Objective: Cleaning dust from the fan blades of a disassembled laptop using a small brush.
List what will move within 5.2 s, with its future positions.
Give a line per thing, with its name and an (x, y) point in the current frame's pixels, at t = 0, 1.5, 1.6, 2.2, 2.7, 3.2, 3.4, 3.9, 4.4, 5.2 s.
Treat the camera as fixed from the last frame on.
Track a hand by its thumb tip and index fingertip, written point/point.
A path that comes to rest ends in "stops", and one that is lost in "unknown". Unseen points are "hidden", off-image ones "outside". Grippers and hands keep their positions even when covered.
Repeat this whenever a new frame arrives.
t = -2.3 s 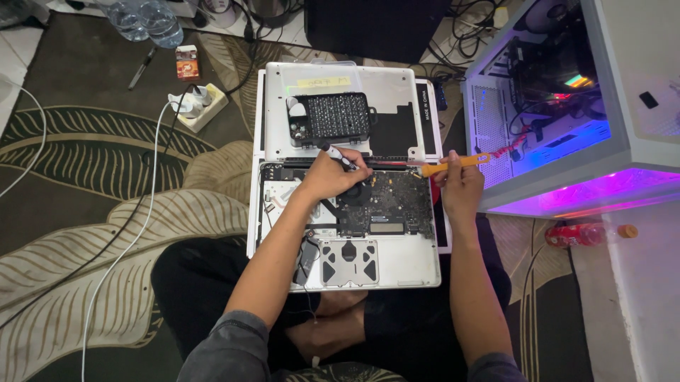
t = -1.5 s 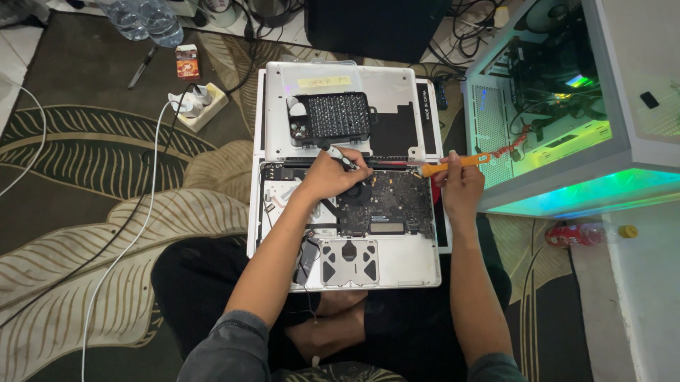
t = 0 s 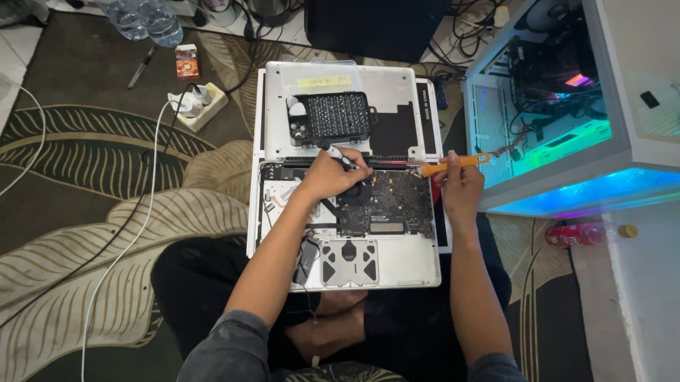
right hand: (455, 154)/(441, 164) (454, 154)/(441, 165) (454, 154)/(440, 165) (455, 154)/(441, 165) (452, 154)/(439, 166) (448, 161)/(439, 177) (443, 162)/(433, 170) (446, 161)/(435, 171) (448, 160)/(437, 170) (451, 162)/(440, 173)

